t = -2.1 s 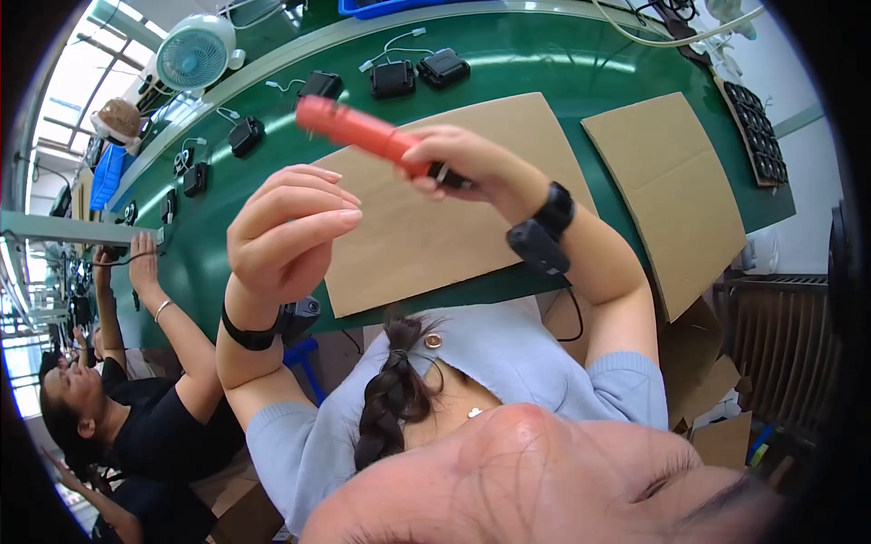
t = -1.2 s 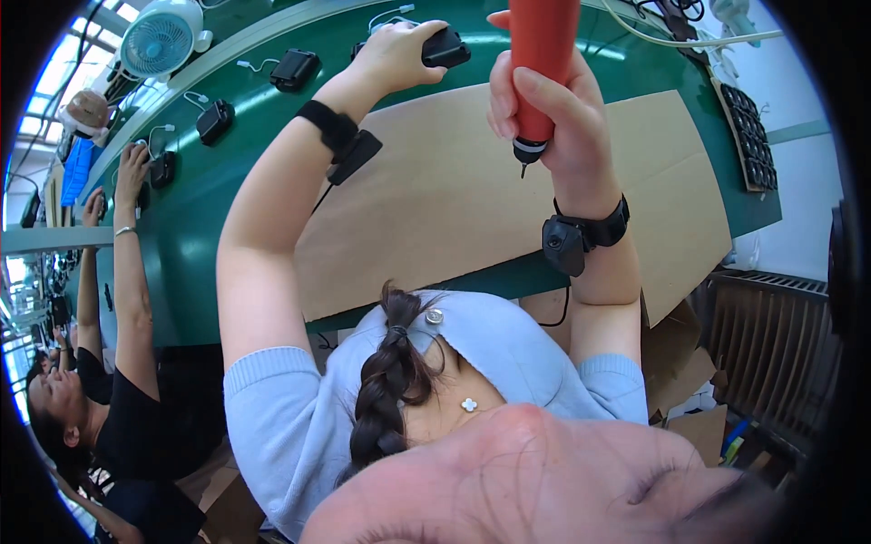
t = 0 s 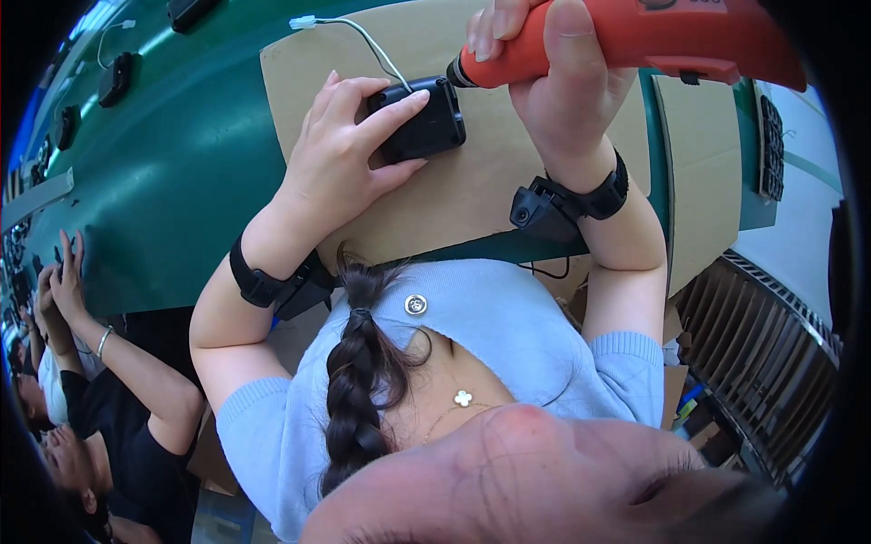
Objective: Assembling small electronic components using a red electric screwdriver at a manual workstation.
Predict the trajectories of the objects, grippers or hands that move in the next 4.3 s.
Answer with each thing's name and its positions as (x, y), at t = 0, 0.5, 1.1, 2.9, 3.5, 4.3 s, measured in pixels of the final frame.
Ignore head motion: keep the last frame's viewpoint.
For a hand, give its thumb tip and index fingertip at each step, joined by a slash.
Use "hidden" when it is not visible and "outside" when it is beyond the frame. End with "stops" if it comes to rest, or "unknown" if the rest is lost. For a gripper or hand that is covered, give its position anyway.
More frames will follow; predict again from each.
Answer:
red electric screwdriver: (619, 38) (612, 36) (656, 78) (578, 31) (562, 42) (547, 33)
small black speaker with wire: (419, 120) (427, 123) (424, 123) (435, 127) stops
left hand: (406, 156)/(425, 97) (412, 160)/(432, 101) (412, 157)/(425, 98) (434, 158)/(452, 101) (436, 158)/(454, 106) (441, 158)/(461, 106)
right hand: outside (518, 44)/outside (577, 41)/(587, 8) (532, 17)/outside (500, 33)/outside (448, 27)/outside

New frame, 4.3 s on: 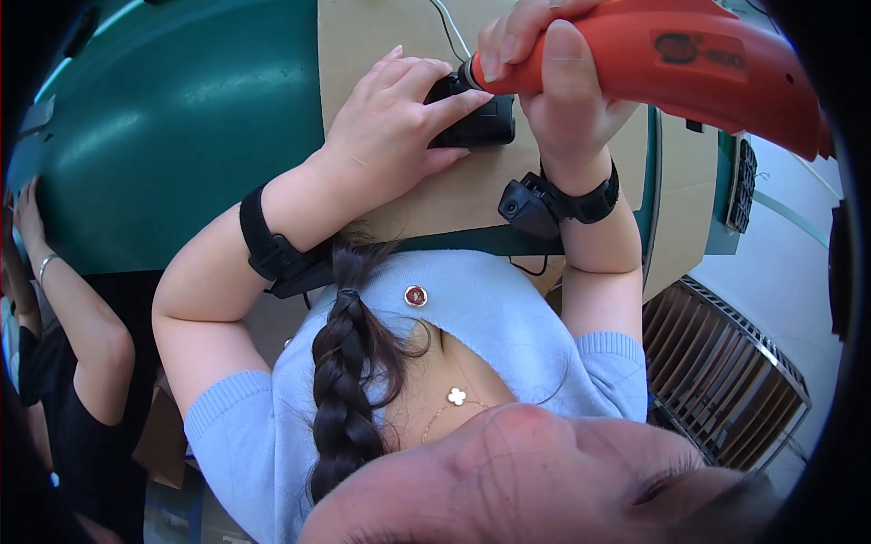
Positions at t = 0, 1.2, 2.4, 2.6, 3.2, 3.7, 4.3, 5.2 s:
red electric screwdriver: (640, 57) (658, 129) (535, 36) (530, 60) (510, 45) (510, 45) (510, 45) (495, 45)
small black speaker with wire: (471, 112) (474, 88) (484, 101) (489, 107) (700, 110) (669, 104) (696, 117) (691, 110)
left hand: (451, 145)/(487, 96) (461, 120)/(496, 72) (450, 129)/(489, 64) (455, 135)/(495, 70) (432, 192)/(494, 142) (418, 188)/(479, 154) (436, 170)/(498, 147) outside
right hand: (570, 21)/outside (604, 139)/(596, 74) (539, 59)/(571, 38) (541, 75)/(559, 34) (686, 98)/(727, 100) (641, 107)/(679, 105) (682, 119)/(710, 116) (508, 78)/(526, 35)

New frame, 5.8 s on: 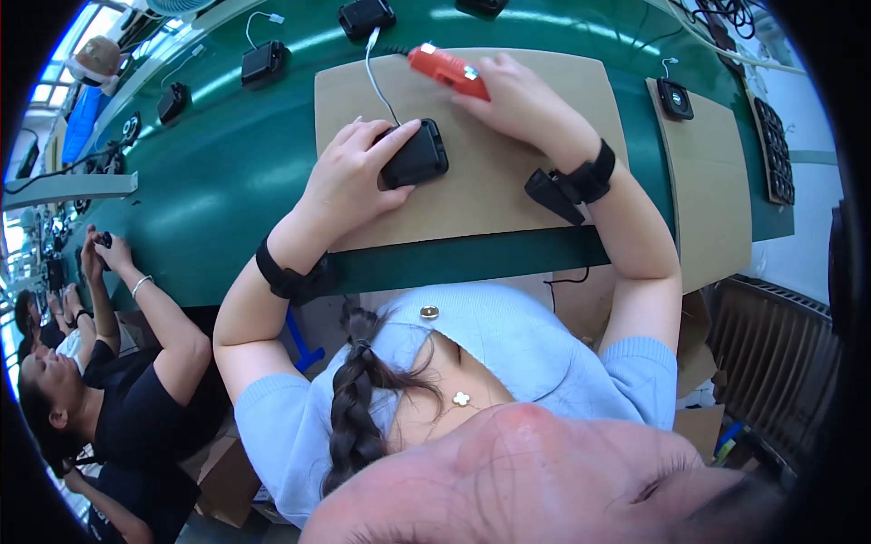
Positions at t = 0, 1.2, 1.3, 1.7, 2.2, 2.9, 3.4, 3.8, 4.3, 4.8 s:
red electric screwdriver: (465, 78) (535, 65) (532, 63) (541, 59) (496, 50) (467, 56) (570, 90) (579, 103) (555, 109) (542, 123)
small black speaker with wire: (411, 152) (438, 152) (441, 151) (442, 150) (436, 154) (437, 153) (438, 146) (436, 149) (429, 149) (424, 148)
right hand: (460, 105)/(471, 71) (491, 36)/outside (465, 54)/(500, 8) (458, 57)/(485, 13) (438, 34)/(463, 0) (398, 58)/(425, 7) (550, 57)/(569, 28) (532, 78)/(561, 51) (502, 92)/(522, 58) (538, 120)/(529, 76)

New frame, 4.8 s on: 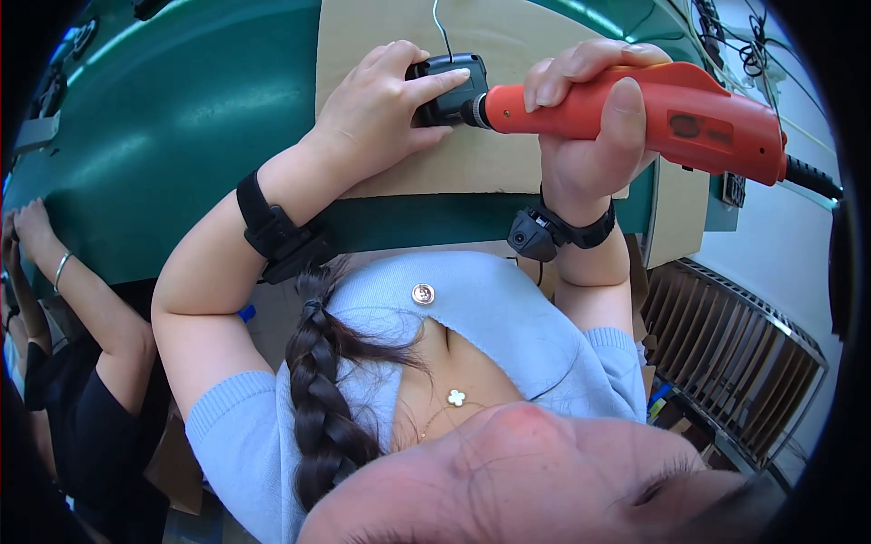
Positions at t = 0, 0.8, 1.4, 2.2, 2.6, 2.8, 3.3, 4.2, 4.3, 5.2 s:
red electric screwdriver: (633, 112) (567, 60) (499, 63) (473, 87) (473, 87) (473, 87) (468, 66) outside (619, 5) (602, 16)
small black speaker with wire: (448, 88) (452, 83) (530, 103) (676, 96) (674, 105) (676, 108) (696, 109) stops
small black speaker with wire: hidden hidden outside outside outside outside (513, 114) (416, 97) (420, 97) (431, 101)
left hand: (433, 120)/(462, 75) (447, 117)/(472, 77) (454, 149)/(478, 33) outside outside outside (467, 152)/(536, 78) (394, 146)/(410, 87) (399, 142)/(417, 88) (409, 138)/(433, 87)
right hand: (623, 104)/(624, 54) (487, 63)/(491, 32) (487, 70)/(514, 35) (671, 89)/(681, 81) (664, 103)/(677, 90) (674, 103)/(687, 94) (494, 95)/(498, 53) (665, 9)/outside outside (527, 25)/(564, 6)

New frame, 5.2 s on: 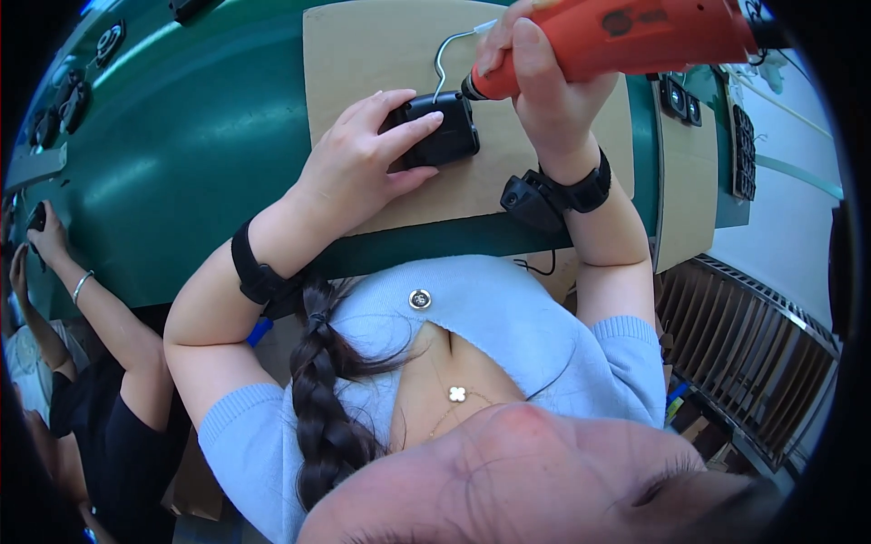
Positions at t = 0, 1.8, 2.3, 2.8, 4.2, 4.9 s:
red electric screwdriver: (599, 41) (645, 131) (636, 148) (632, 135) (592, 114) (600, 103)
small black speaker with wire: (438, 131) hidden (451, 129) (448, 129) (439, 125) (539, 91)
right hand: (529, 59)/(562, 35) (592, 122)/(605, 80) (565, 124)/(597, 96) (572, 136)/(593, 94) (496, 128)/(509, 73) (581, 117)/(530, 46)

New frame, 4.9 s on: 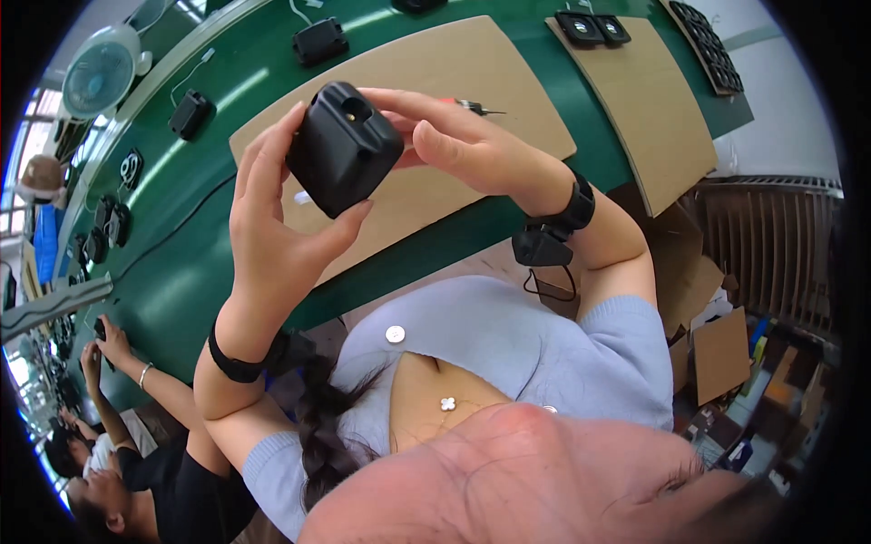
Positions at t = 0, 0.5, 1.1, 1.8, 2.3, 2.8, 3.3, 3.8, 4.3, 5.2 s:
red electric screwdriver: (449, 106) (449, 106) (449, 106) (351, 132) (407, 19) (310, 92) (268, 123) (241, 151) (201, 190) (339, 118)
small black speaker with wire: (343, 147) (655, 27) (625, 38) (621, 30) (621, 30) (621, 30) (621, 30) (621, 30) (621, 30) hidden
small black speaker with wire: (419, 4) (419, 4) (419, 3) (367, 195) (364, 188) (370, 187) (371, 186) (368, 186) (373, 186) (379, 175)
left hand: (372, 194)/(330, 105) (431, 7)/outside (425, 22)/outside (363, 226)/(343, 160) (378, 235)/(344, 170) (372, 225)/(365, 179) (372, 222)/(367, 174) (370, 221)/(363, 175) (374, 219)/(369, 176) (381, 211)/(376, 166)
right hand: (394, 140)/(353, 101) (646, 21)/outside (629, 44)/(628, 20) (378, 145)/(362, 113) outside (352, 54)/(367, 25) (339, 123)/(344, 85) (309, 81)/(326, 48) (278, 128)/(287, 93) (416, 80)/(397, 48)

